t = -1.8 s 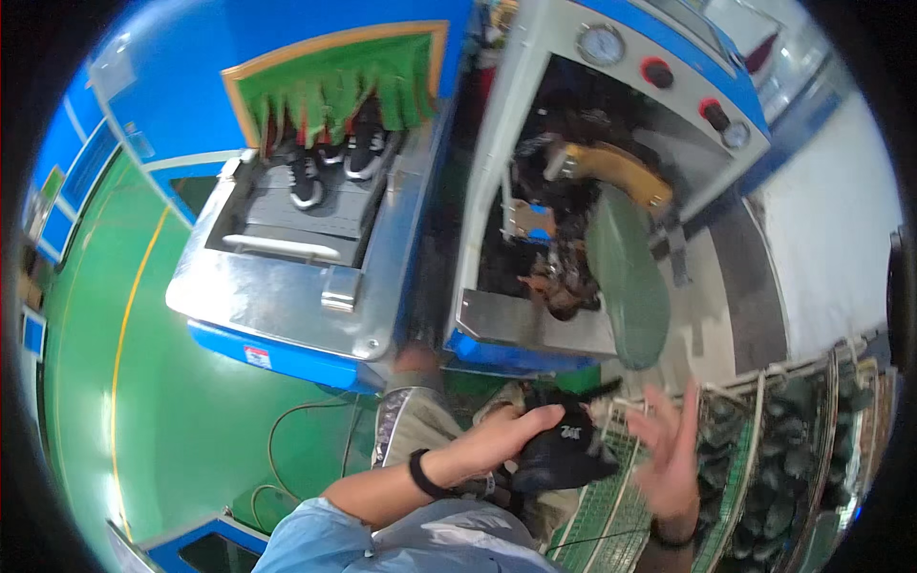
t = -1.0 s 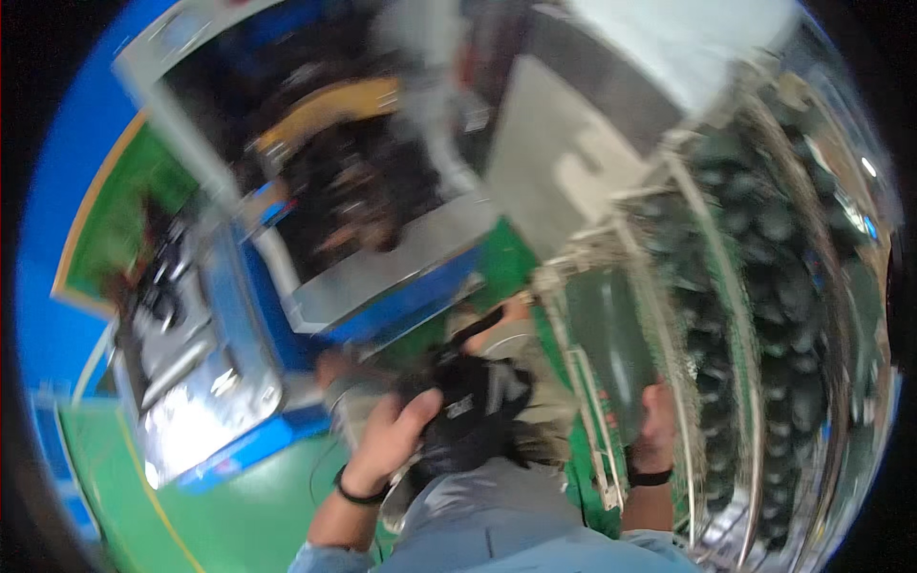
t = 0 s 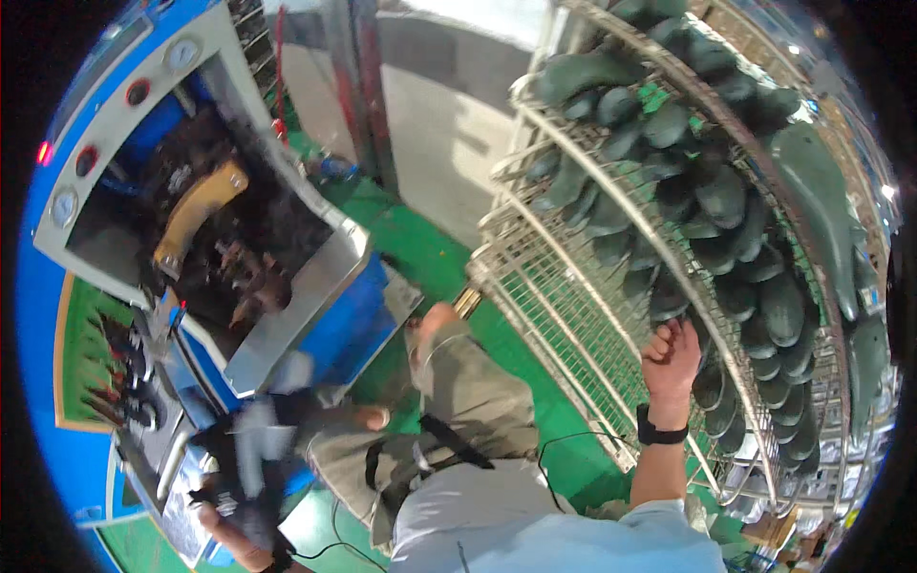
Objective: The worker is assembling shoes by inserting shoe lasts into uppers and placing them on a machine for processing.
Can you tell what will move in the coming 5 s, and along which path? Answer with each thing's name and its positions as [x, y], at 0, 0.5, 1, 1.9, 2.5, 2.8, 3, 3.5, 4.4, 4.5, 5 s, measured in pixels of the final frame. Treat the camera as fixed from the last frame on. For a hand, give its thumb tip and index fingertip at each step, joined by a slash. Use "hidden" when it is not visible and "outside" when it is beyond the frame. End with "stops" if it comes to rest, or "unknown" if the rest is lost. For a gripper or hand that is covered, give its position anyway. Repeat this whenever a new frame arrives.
black and white sneaker: [251, 466] [184, 528] [175, 526] stops
black and white sneaker: [127, 363] [127, 363] [127, 363] [130, 393] [307, 413] [352, 374] [387, 379] [280, 213] [261, 205] [256, 189] [378, 393]
green shoe last: hidden hidden hidden [100, 368] [272, 404] [326, 384] [333, 349] [217, 240] [223, 249] [224, 251] [228, 257]
left hand: [201, 508]/[211, 476] [180, 540]/[183, 545] [182, 456]/[186, 457] [129, 397]/[133, 400] [304, 447]/[280, 429] [355, 414]/[351, 417] [323, 445]/[330, 439] [373, 429]/[388, 431] [350, 398]/[366, 396] [345, 389]/[363, 396] [289, 378]/[351, 356]
right hand: [685, 320]/[674, 321] [505, 86]/[494, 103] [442, 367]/[439, 339] [430, 356]/[433, 345] [336, 448]/[310, 375] [385, 412]/[357, 325] [411, 336]/[387, 316] [222, 220]/[212, 160] [212, 217]/[183, 161] [210, 205]/[177, 144] [388, 427]/[338, 426]

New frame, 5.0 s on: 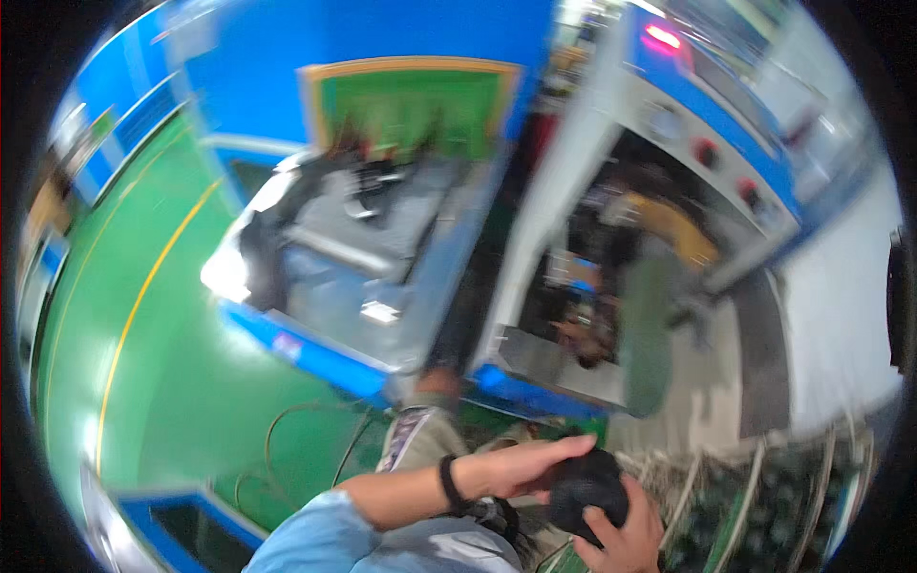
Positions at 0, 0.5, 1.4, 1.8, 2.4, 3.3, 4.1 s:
black and white sneaker: [587, 491] [518, 493] [383, 321] [210, 284] [216, 266] hidden hidden
green shoe last: [648, 329] [654, 355] hidden hidden hidden hidden hidden
left hand: [579, 425]/[604, 459] [499, 470]/[503, 460] [260, 348]/[277, 325] [212, 288]/[202, 287] [271, 303]/[254, 298] outside [298, 555]/[293, 561]
right hand: [593, 521]/[599, 499] [661, 408]/[665, 360] outside [632, 479]/[621, 495] [556, 454]/[554, 465] [501, 440]/[494, 436] [389, 558]/[385, 555]

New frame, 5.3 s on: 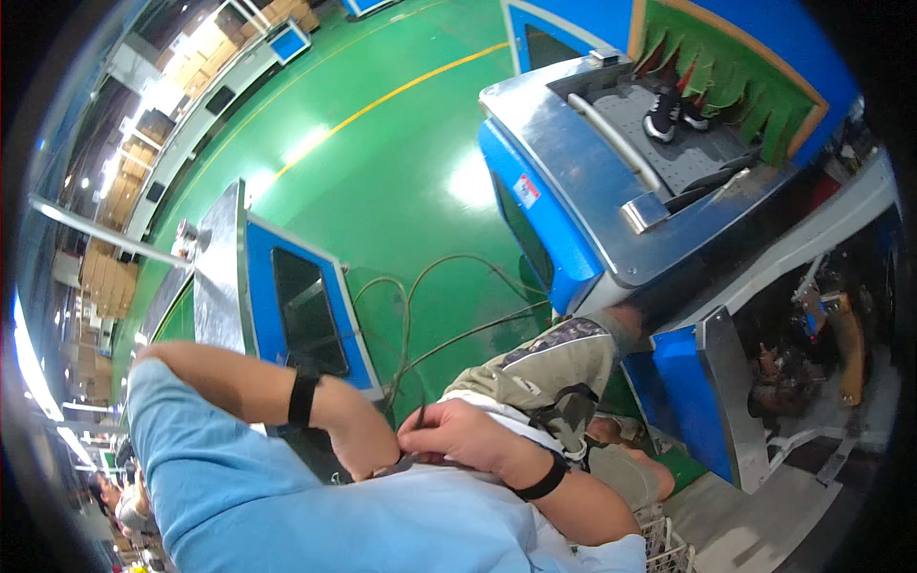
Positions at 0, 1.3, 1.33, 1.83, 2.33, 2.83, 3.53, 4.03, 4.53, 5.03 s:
thin black cable: [420, 418] [398, 369] [396, 371] [387, 380] [394, 363] [410, 402] [382, 381] [373, 375] [415, 336] [438, 315]
left hand: [363, 473]/[355, 458] [345, 490]/[345, 480] [344, 491]/[347, 483] [340, 490]/[346, 496] [344, 495]/[331, 482] [358, 513]/[367, 512] [358, 508]/[374, 504] [369, 516]/[377, 514] [364, 523]/[365, 519] [381, 520]/[389, 516]
right hand: [402, 436]/[401, 440] [399, 422]/[400, 423] [401, 423]/[401, 424] [402, 430]/[400, 428] [399, 411]/[395, 410] [422, 435]/[418, 425] [389, 413]/[389, 410] [382, 407]/[382, 406] [416, 362]/[417, 363] [436, 331]/[438, 329]

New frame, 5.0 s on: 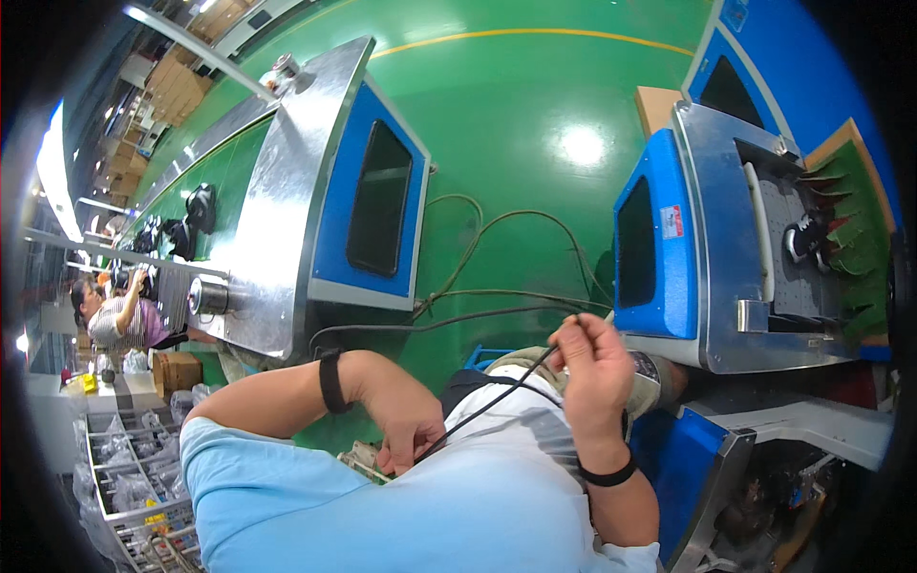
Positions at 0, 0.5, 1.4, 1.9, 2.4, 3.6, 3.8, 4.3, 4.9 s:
black and white sneaker: [804, 238] [804, 238] [821, 240] [791, 209] [794, 212] [761, 200] hidden hidden hidden
black and white sneaker: [824, 258] [824, 258] [824, 258] [807, 257] [793, 257] [713, 228] [703, 228] [694, 231] [539, 192]
left hand: [404, 478]/[408, 471] [400, 469]/[398, 462] [814, 258]/[804, 258] [813, 266]/[816, 229] [812, 267]/[798, 229] [764, 246]/[762, 200] [797, 235]/[784, 195] [770, 233]/[758, 212] [529, 163]/[535, 152]
right hand: [560, 328]/[557, 322] [524, 368]/[517, 373] [621, 509]/[623, 503] [670, 494]/[663, 488] [574, 496]/[582, 493] [584, 472]/[591, 471] [576, 474]/[583, 473] [585, 468]/[591, 466] [604, 450]/[610, 444]

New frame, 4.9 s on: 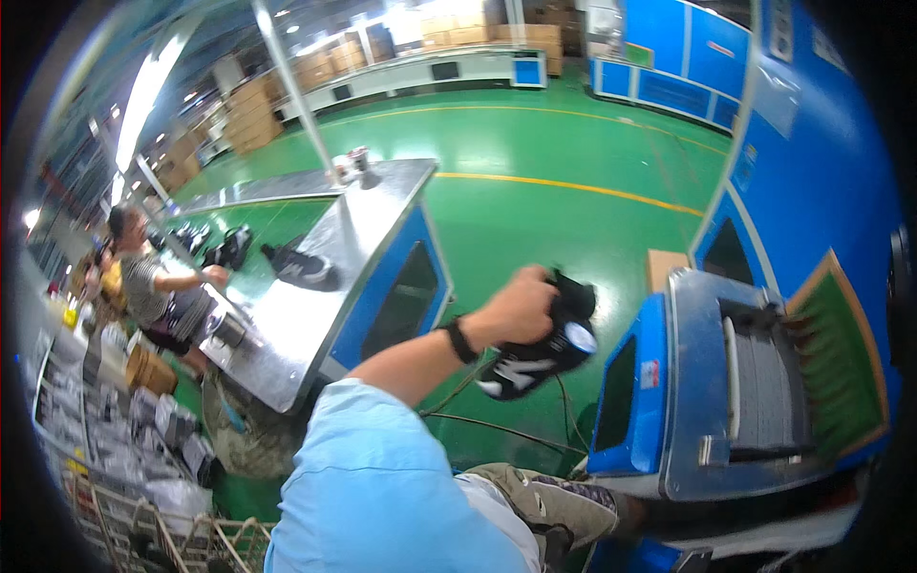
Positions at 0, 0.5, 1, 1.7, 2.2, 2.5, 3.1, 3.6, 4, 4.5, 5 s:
black and white sneaker: hidden hidden [300, 360] [290, 343] [303, 313] [313, 308] stops
black and white sneaker: [542, 344] [330, 307] [303, 391] [443, 443] [443, 443] [443, 443] [443, 443] [443, 443] [449, 444] [467, 422] [461, 318]
left hand: [539, 315]/[546, 307] [305, 293]/[311, 288] [300, 346]/[302, 351] [297, 364]/[282, 344] [309, 334]/[294, 318] [373, 358]/[369, 336] [462, 479]/[460, 483] [449, 473]/[448, 475] [450, 460]/[454, 464] [469, 445]/[468, 448] [446, 374]/[450, 367]
right hand: outside/[563, 572] [572, 552]/[582, 550] [557, 554]/[568, 550] [568, 554]/[576, 551] outside outside outside [726, 527]/[718, 535] [716, 531]/[707, 535] [700, 533]/[695, 538] [686, 505]/[687, 514]

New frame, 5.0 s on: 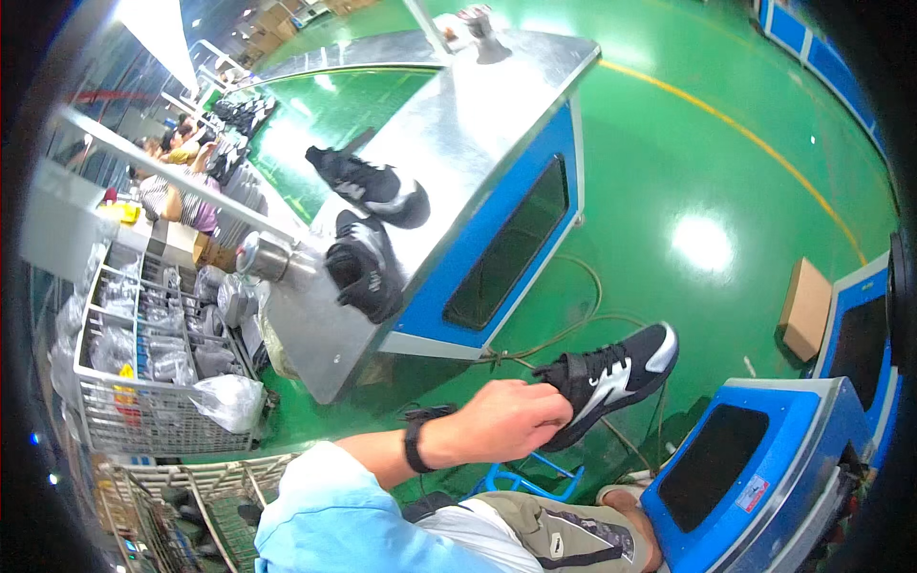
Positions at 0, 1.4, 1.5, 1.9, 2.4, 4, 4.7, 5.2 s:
black and white sneaker: [367, 265] [213, 142] [247, 125] hidden hidden hidden hidden hidden
black and white sneaker: [605, 380] [266, 139] [299, 128] hidden hidden hidden hidden hidden
black and white sneaker: hidden hidden hidden [827, 483] [827, 483] outside outside outside
left hand: [548, 427]/[557, 422] [228, 160]/[213, 151] [252, 153]/[244, 139] [333, 164]/[322, 145] [595, 218]/[594, 181] outside outside outside
right hand: outside [615, 560]/[611, 555] [610, 563]/[607, 558] [592, 550]/[594, 544] [571, 565]/[574, 558] outside outside unknown

